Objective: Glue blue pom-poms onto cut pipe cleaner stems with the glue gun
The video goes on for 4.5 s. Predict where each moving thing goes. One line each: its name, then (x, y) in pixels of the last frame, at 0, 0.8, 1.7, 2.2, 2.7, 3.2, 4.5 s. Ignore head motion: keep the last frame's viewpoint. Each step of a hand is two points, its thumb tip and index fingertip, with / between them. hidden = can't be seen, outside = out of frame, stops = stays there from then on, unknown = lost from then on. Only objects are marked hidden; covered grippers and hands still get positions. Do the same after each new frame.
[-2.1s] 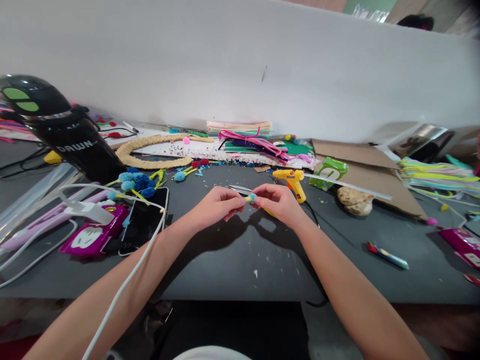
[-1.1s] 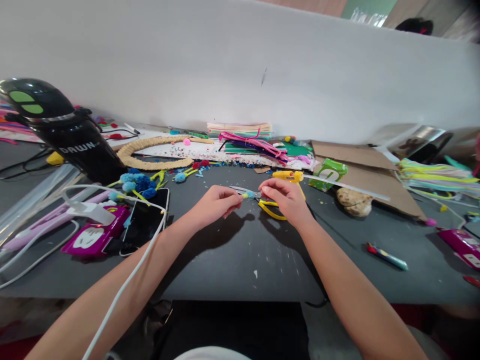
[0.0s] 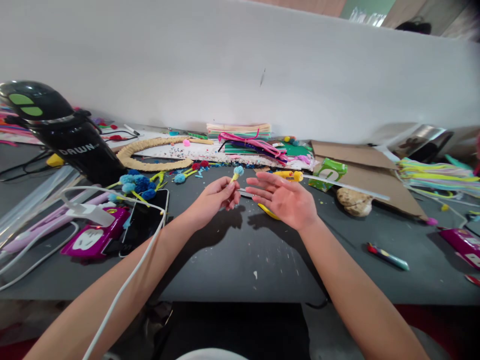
yellow pipe cleaner stem with light blue pom-pom: (235, 176) (223, 177) (226, 180) (216, 173) (222, 174) stops
left hand: (238, 183)/(238, 190) (243, 190)/(236, 193) (244, 192)/(240, 197) (234, 181)/(230, 188) (232, 178)/(225, 191) (233, 179)/(235, 190) (236, 182)/(234, 191)
right hand: (280, 180)/(260, 177) (279, 189)/(248, 176) (272, 193)/(246, 178) (272, 192)/(247, 178) (275, 185)/(252, 176) (275, 186)/(251, 177) (260, 188)/(258, 190)

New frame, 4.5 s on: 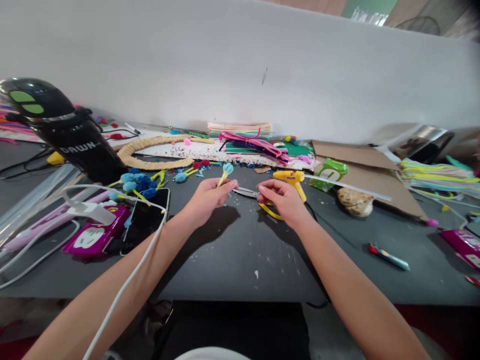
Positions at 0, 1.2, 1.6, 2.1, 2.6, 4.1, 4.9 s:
yellow pipe cleaner stem with light blue pom-pom: (225, 175) (233, 179) (233, 179) (232, 179) (233, 179) (242, 191) (251, 201)
left hand: (238, 182)/(235, 190) (240, 183)/(245, 197) (240, 183)/(247, 196) (240, 183)/(245, 196) (241, 184)/(246, 196) (254, 203)/(245, 211) (261, 207)/(248, 215)
right hand: (261, 187)/(259, 189) (256, 190)/(254, 194) (256, 192)/(256, 197) (258, 188)/(260, 203) (255, 194)/(257, 202) (254, 189)/(255, 183) (253, 187)/(255, 179)

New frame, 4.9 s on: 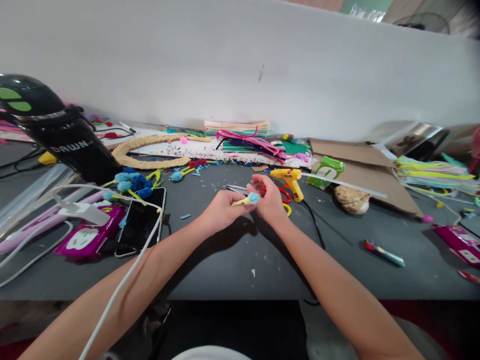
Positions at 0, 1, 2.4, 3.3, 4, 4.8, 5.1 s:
yellow pipe cleaner stem with light blue pom-pom: (247, 200) (228, 179) (244, 188) (244, 192) (239, 188) (242, 196) (242, 196)
left hand: (257, 206)/(245, 214) (238, 190)/(237, 188) (237, 190)/(235, 204) (236, 194)/(233, 207) (235, 190)/(231, 205) (238, 197)/(234, 210) (238, 197)/(235, 211)
right hand: (249, 186)/(252, 178) (305, 162)/(255, 163) (251, 199)/(249, 177) (255, 196)/(250, 179) (255, 189)/(260, 198) (247, 198)/(244, 192) (248, 199)/(244, 193)

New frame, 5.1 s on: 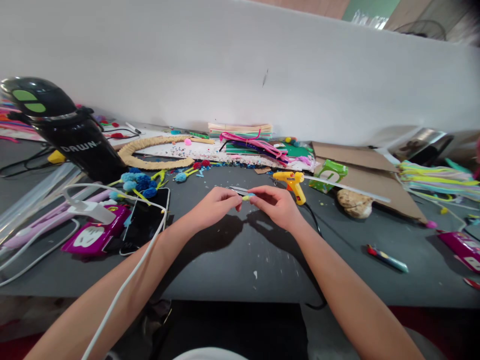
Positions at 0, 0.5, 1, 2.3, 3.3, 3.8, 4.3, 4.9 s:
yellow pipe cleaner stem with light blue pom-pom: (246, 198) (246, 198) (248, 196) (246, 197) (245, 198) (235, 181) (212, 158) (245, 191)
left hand: (242, 199)/(238, 213) (242, 199)/(239, 212) (242, 198)/(238, 210) (239, 200)/(240, 206) (240, 201)/(242, 203) (231, 184)/(231, 189) (210, 165)/(212, 173) (239, 194)/(237, 200)
right hand: (251, 201)/(248, 194) (251, 200)/(248, 193) (261, 185)/(255, 194) (250, 201)/(248, 187) (249, 200)/(248, 197) (257, 192)/(255, 188) (250, 201)/(248, 207) (247, 203)/(245, 198)

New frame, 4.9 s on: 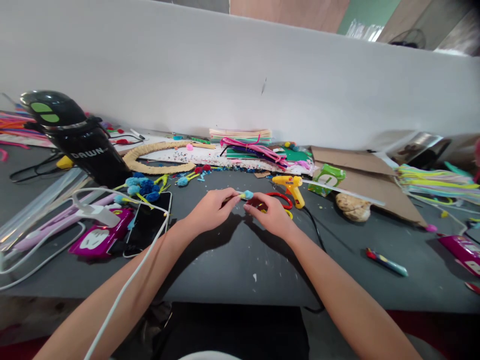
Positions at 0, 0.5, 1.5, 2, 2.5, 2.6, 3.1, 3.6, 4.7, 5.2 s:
yellow pipe cleaner stem with light blue pom-pom: (245, 195) (229, 185) (244, 193) (248, 211) (245, 216) (247, 217) (243, 219) (237, 233) stops
smartphone: (149, 222) (149, 222) (149, 222) (149, 222) (156, 209) (166, 209) (180, 206) (206, 183) (254, 189) (254, 188)
left hand: (239, 198)/(237, 204) (226, 189)/(224, 194) (240, 200)/(239, 204) (182, 226)/(176, 215) (171, 217)/(159, 212) (176, 217)/(165, 205) (187, 210)/(168, 197) (214, 173)/(192, 158) (241, 177)/(240, 161) (250, 199)/(239, 159)
right hand: (246, 206)/(244, 201) (228, 217)/(222, 209) (243, 201)/(235, 209) (246, 211)/(254, 220) (243, 217)/(251, 226) (242, 218)/(249, 226) (240, 222)/(248, 227) (238, 213)/(242, 206) (260, 194)/(252, 187) (263, 194)/(252, 187)

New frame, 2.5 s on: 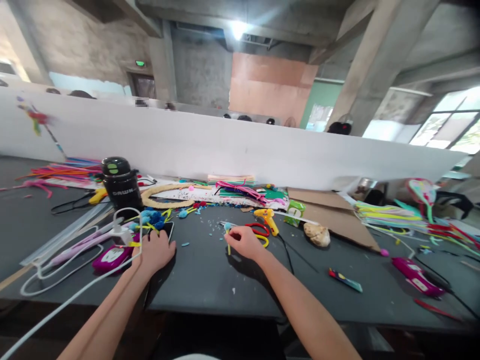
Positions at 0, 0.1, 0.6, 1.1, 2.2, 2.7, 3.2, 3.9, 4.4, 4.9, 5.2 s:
yellow pipe cleaner stem with light blue pom-pom: (228, 235) (229, 236) (227, 239) (222, 249) stops
smartphone: (165, 232) (172, 232) (181, 231) (203, 209) (233, 214) (233, 213) (231, 213) (231, 213) (233, 214) (236, 213) (232, 211)
left hand: (173, 241)/(164, 237) (177, 240)/(169, 231) (186, 236)/(172, 225) (209, 204)/(196, 195) (226, 207)/(228, 198) (232, 221)/(227, 196) (227, 203)/(228, 197) (225, 204)/(226, 196) (227, 205)/(229, 195) (231, 208)/(230, 196) (224, 205)/(227, 195)
right hand: (227, 237)/(233, 245) (226, 238)/(232, 245) (225, 242)/(231, 248) (224, 233)/(228, 230) (239, 219)/(235, 215) stops

